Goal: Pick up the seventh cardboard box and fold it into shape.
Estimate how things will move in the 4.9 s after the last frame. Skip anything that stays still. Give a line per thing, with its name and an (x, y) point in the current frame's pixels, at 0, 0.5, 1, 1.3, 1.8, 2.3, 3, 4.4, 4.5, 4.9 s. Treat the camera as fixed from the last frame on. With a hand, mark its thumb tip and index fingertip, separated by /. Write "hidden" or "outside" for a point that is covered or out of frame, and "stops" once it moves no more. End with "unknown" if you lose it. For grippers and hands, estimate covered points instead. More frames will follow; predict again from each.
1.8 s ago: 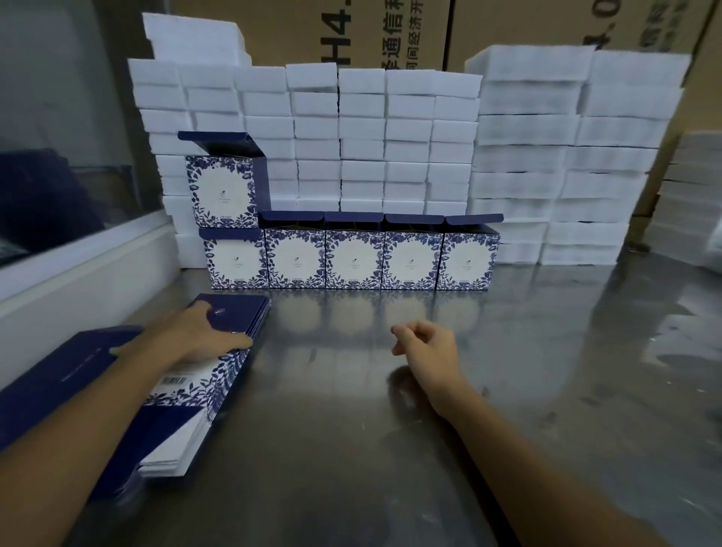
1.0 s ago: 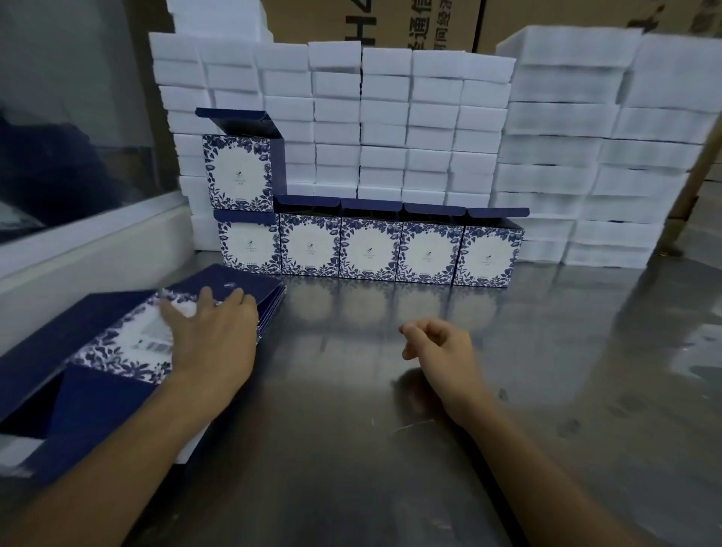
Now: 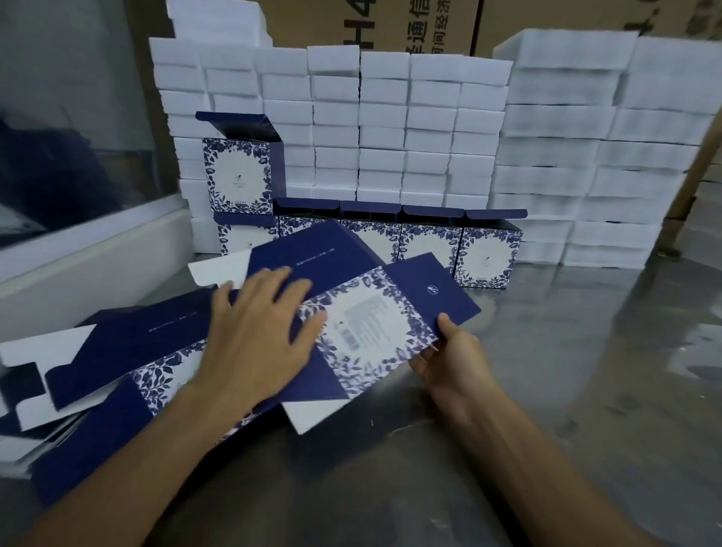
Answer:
navy floral cardboard box: (327, 316) (343, 335) (364, 313) (357, 303) (347, 321) (388, 293) (368, 290) (366, 298) (367, 293) (386, 295)
left hand: (322, 310)/(305, 278) (279, 300)/(280, 290) (291, 279)/(289, 269) (253, 267)/(280, 265) (347, 304)/(365, 290) (361, 303)/(345, 265) (325, 296)/(322, 289) (309, 309)/(310, 299) (316, 305)/(321, 315) (333, 313)/(323, 345)
right hand: (431, 316)/(415, 312) (434, 309)/(420, 307) (447, 322)/(437, 300) (454, 295)/(431, 283) (345, 308)/(350, 281) (433, 287)/(405, 291) (399, 306)/(406, 279) (418, 332)/(412, 333) (421, 323)/(412, 316) (430, 312)/(431, 301)

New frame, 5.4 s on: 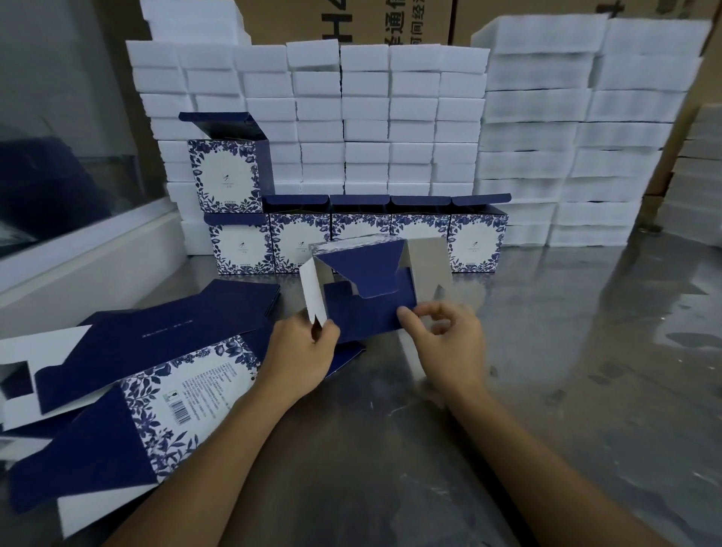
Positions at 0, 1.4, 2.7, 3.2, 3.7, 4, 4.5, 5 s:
navy floral cardboard box: (370, 288) (367, 282) (364, 299) (360, 300) (367, 308) (366, 307) (367, 303) (380, 307)
left hand: (332, 318)/(319, 343) (335, 319)/(325, 341) (334, 312)/(317, 260) (346, 285)/(336, 285) (351, 287)/(337, 295) (352, 286)/(336, 291) (352, 288)/(335, 289) (344, 286)/(333, 270)
right hand: (403, 308)/(411, 318) (398, 312)/(393, 340) (397, 300)/(410, 270) (391, 302)/(396, 281) (409, 299)/(411, 305) (402, 319)/(403, 326) (397, 345)/(402, 294) (418, 296)/(418, 285)

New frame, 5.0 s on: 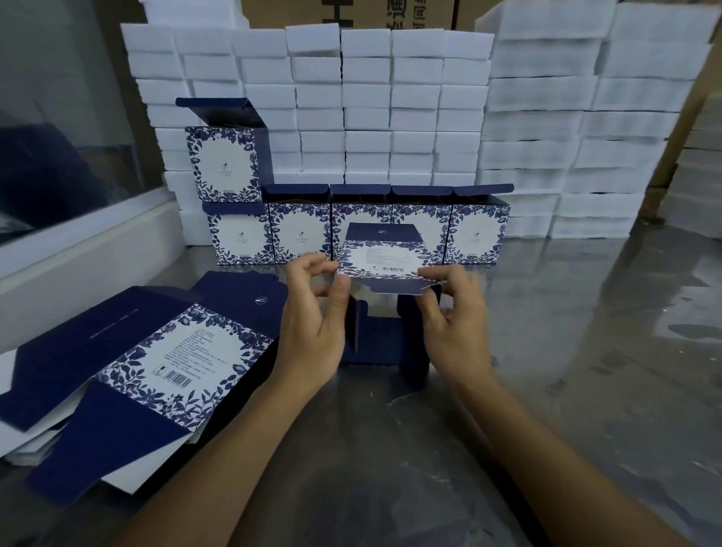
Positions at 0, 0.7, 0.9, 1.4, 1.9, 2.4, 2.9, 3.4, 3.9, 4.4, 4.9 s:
navy floral cardboard box: (381, 297) (384, 301) (384, 300) (387, 299) (390, 296) (376, 293) (363, 287) (368, 293) (370, 293) (370, 296) (364, 272)
left hand: (344, 274)/(334, 258) (344, 286)/(329, 315) (342, 287)/(330, 316) (362, 326)/(328, 351) (354, 340)/(336, 355) (339, 286)/(339, 256) (346, 284)/(345, 277) (343, 281)/(342, 274) (363, 310)/(343, 270) (357, 316)/(321, 271) (339, 292)/(331, 266)
right hand: (419, 285)/(419, 274) (424, 270)/(420, 287) (425, 267)/(418, 288) (431, 264)/(420, 284) (444, 264)/(421, 279) (421, 283)/(413, 271) (364, 288)/(359, 281) (389, 283)/(387, 281) (405, 279)/(398, 275) (380, 316)/(411, 272) (406, 278)/(405, 279)

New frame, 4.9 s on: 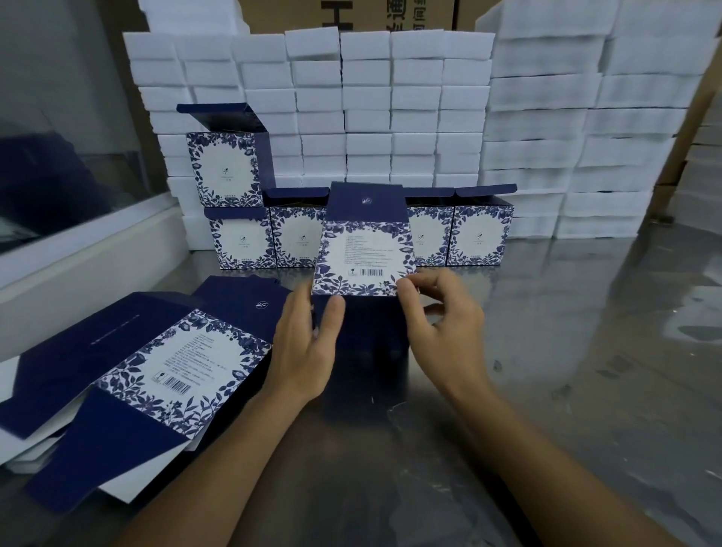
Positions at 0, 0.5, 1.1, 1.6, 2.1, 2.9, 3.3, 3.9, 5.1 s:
navy floral cardboard box: (363, 276) (374, 287) (377, 302) (380, 277) (384, 286) (375, 282) (374, 285) (385, 297) (371, 291)
left hand: (337, 297)/(330, 270) (313, 304)/(324, 308) (374, 326)/(347, 289) (387, 345)/(336, 311) (381, 354)/(343, 312) (376, 344)/(331, 304) (384, 344)/(333, 280) (395, 324)/(352, 247) (315, 283)/(324, 306)
right hand: (406, 281)/(404, 283) (406, 292)/(416, 315) (439, 270)/(390, 287) (445, 273)/(432, 297) (441, 291)/(436, 319) (398, 290)/(396, 350) (398, 294)/(383, 333) (435, 252)/(426, 256) (405, 279)/(411, 258)

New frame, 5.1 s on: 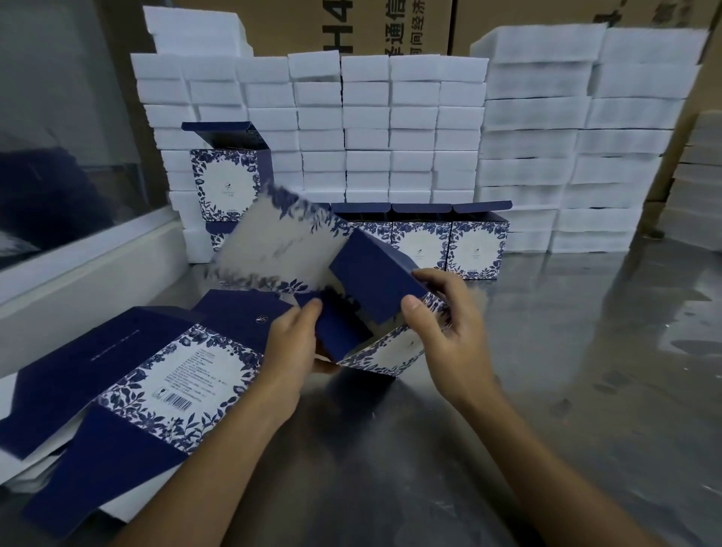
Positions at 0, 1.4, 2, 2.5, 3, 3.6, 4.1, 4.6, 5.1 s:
navy floral cardboard box: (372, 307) (384, 310) (371, 331) (374, 333) (372, 331) (373, 327) (369, 324) (372, 325) (377, 322)
left hand: (316, 298)/(325, 321) (339, 291)/(322, 285) (312, 303)/(319, 289) (331, 293)/(327, 269) (316, 287)/(316, 273) (345, 302)/(345, 283) (350, 302)/(353, 293) (341, 300)/(348, 285) (333, 306)/(324, 275)
right hand: (407, 296)/(411, 274) (431, 274)/(420, 288) (432, 281)/(403, 303) (436, 277)/(443, 280) (428, 277)/(429, 264) (400, 302)/(388, 292) (368, 306)/(362, 302) (388, 303)/(388, 293) (431, 295)/(428, 281)

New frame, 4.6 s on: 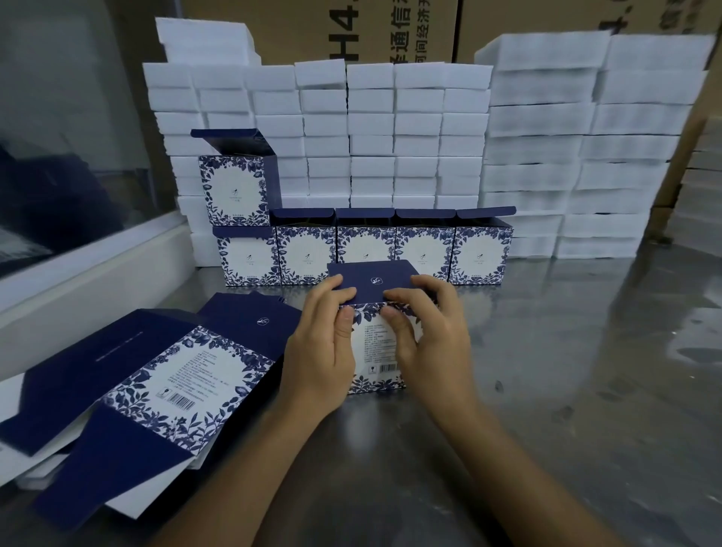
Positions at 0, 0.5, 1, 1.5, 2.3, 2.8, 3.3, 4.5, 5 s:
navy floral cardboard box: (373, 329) (379, 326) (380, 324) (384, 328) (375, 332) (378, 333) (376, 329) (318, 294) (304, 182)
left hand: (344, 304)/(351, 290) (335, 311)/(327, 279) (350, 314)/(350, 309) (334, 305)/(329, 281) (346, 307)/(350, 292) (345, 306)/(351, 294) (329, 302)/(340, 285) (370, 312)/(298, 256) (348, 190)/(284, 150)
right hand: (390, 308)/(390, 298) (433, 300)/(430, 287) (440, 303)/(420, 322) (375, 334)/(421, 287) (386, 307)/(385, 294) (388, 310)/(389, 298) (412, 306)/(408, 295) (395, 337)/(391, 322) (397, 328)/(386, 330)

